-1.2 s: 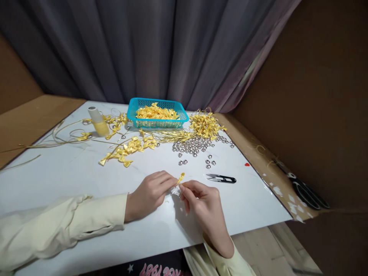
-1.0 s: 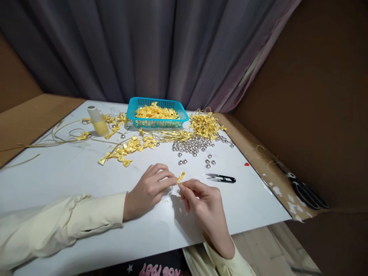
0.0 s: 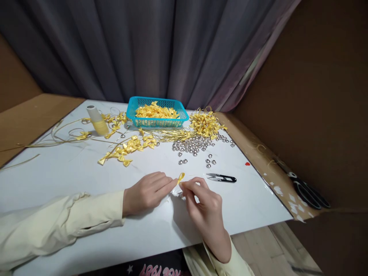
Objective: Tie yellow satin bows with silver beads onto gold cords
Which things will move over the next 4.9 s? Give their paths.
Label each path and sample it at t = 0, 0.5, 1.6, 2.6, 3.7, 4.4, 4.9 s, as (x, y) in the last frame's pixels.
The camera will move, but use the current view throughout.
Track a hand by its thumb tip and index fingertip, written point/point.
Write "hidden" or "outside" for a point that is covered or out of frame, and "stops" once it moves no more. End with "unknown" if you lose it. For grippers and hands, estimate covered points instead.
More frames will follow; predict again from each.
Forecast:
yellow satin bow with silver bead: (181, 178) (180, 177) (183, 186) (180, 178) (189, 208) (188, 189) (187, 180)
left hand: (169, 188)/(183, 184) (167, 184)/(180, 181) (174, 199)/(184, 193) (173, 184)/(181, 183) (182, 207)/(188, 215) (182, 190)/(182, 198) (181, 186)/(187, 192)
right hand: (190, 187)/(178, 191) (189, 188)/(178, 185) (193, 192)/(192, 194) (187, 186)/(181, 187) (185, 188)/(188, 174) (214, 167)/(217, 166) (188, 181)/(182, 195)

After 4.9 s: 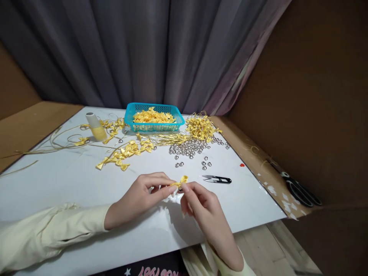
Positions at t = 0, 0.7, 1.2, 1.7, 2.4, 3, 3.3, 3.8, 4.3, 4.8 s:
yellow satin bow with silver bead: (181, 182) (180, 190) (179, 197) (181, 195) (179, 200) (178, 197) (179, 196) (179, 203) (176, 190) (172, 184)
left hand: (175, 188)/(181, 194) (173, 186)/(176, 197) (175, 191)/(174, 203) (171, 193)/(175, 201) (178, 195)/(173, 204) (179, 196)/(174, 203) (178, 191)/(175, 198) (177, 198)/(173, 208) (175, 186)/(172, 194) (175, 178)/(174, 195)
right hand: (181, 184)/(176, 198) (169, 199)/(168, 192) (185, 197)/(184, 208) (170, 206)/(180, 207) (172, 212)/(178, 209) (175, 208)/(179, 203) (176, 210)/(178, 203) (183, 195)/(185, 209) (177, 198)/(176, 196) (175, 190)/(173, 198)

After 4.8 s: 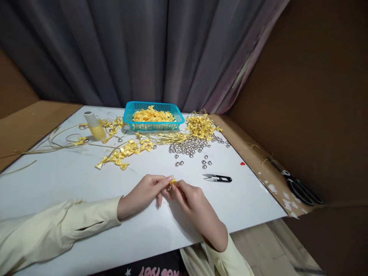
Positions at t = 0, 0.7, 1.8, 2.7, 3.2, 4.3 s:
yellow satin bow with silver bead: (173, 182) (172, 185) (175, 190) (170, 179) (169, 184) (167, 183)
left hand: (176, 176)/(175, 193) (178, 180)/(175, 187) (178, 182)/(176, 186) (172, 175)/(173, 178) (172, 179)/(174, 181) (167, 173)/(171, 164)
right hand: (175, 188)/(173, 196) (197, 184)/(189, 186) (196, 171)/(194, 167) (187, 177)/(188, 174) (154, 144)/(155, 141) (157, 121)/(160, 125)

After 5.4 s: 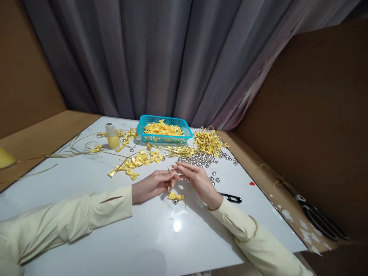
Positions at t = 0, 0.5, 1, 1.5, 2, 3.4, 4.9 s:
short gold cord: (173, 172) (175, 171) (177, 173) (174, 178) (174, 183) (172, 200) (173, 198)
left hand: (176, 173)/(177, 178) (171, 166)/(172, 167) (175, 174)/(175, 175) (170, 177)/(167, 183) (169, 189)/(166, 193) (169, 204)/(170, 207) (172, 198)/(171, 204)
right hand: (179, 167)/(174, 161) (180, 170)/(178, 164) (181, 168)/(176, 164) (179, 181)/(174, 175) (177, 189)/(177, 184) (174, 204)/(173, 209) (175, 199)/(175, 204)

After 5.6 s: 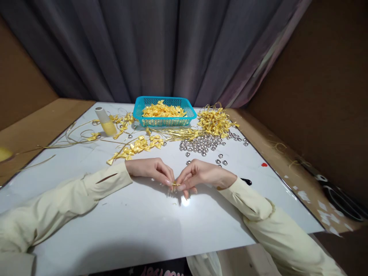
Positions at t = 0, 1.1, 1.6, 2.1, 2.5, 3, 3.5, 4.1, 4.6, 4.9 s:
yellow satin bow with silver bead: (178, 182) (178, 182) (178, 182) (178, 182) (178, 182) (178, 182) (178, 182) (179, 180) (186, 183) (187, 185)
short gold cord: (175, 186) (179, 195) (179, 206) (179, 208) (180, 208) (178, 207) (180, 202) (189, 191) stops
left hand: (170, 185)/(172, 190) (175, 197)/(175, 202) (175, 211)/(174, 217) (175, 211)/(175, 218) (175, 211)/(176, 217) (175, 211)/(174, 218) (178, 205)/(178, 211) (181, 185)/(176, 182) (183, 184)/(182, 190) (184, 187)/(183, 192)
right hand: (178, 190)/(175, 191) (184, 197)/(178, 201) (185, 208)/(178, 214) (183, 210)/(177, 216) (186, 214)/(175, 211) (182, 212)/(176, 216) (185, 203)/(176, 205) (196, 193)/(192, 199) (197, 185)/(188, 190) (197, 185)/(188, 191)

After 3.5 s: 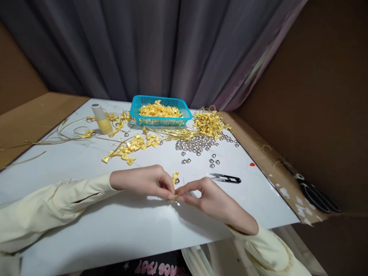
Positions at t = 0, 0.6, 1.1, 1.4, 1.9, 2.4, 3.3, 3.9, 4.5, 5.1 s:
yellow satin bow with silver bead: (175, 178) (175, 177) (182, 179) (183, 181) (182, 182) (181, 182) (185, 182) (185, 184) (184, 184) (188, 183)
short gold cord: (176, 197) (184, 188) (185, 186) (185, 187) (185, 188) (186, 192) (183, 192) (184, 194) stops
left hand: (175, 200)/(174, 205) (177, 182)/(172, 179) (179, 180)/(178, 186) (181, 184)/(179, 188) (181, 183)/(182, 187) (182, 184)/(183, 185) (181, 184)/(182, 179) (183, 185)/(182, 182) (184, 185)/(183, 182) (188, 185)/(180, 187)
right hand: (180, 198)/(172, 200) (191, 189)/(187, 195) (192, 181)/(184, 186) (192, 182)/(183, 187) (195, 183)/(186, 189) (193, 185)/(184, 188) (193, 185)/(187, 179) (183, 193)/(185, 187) (183, 186)/(185, 185) (184, 188)/(188, 185)

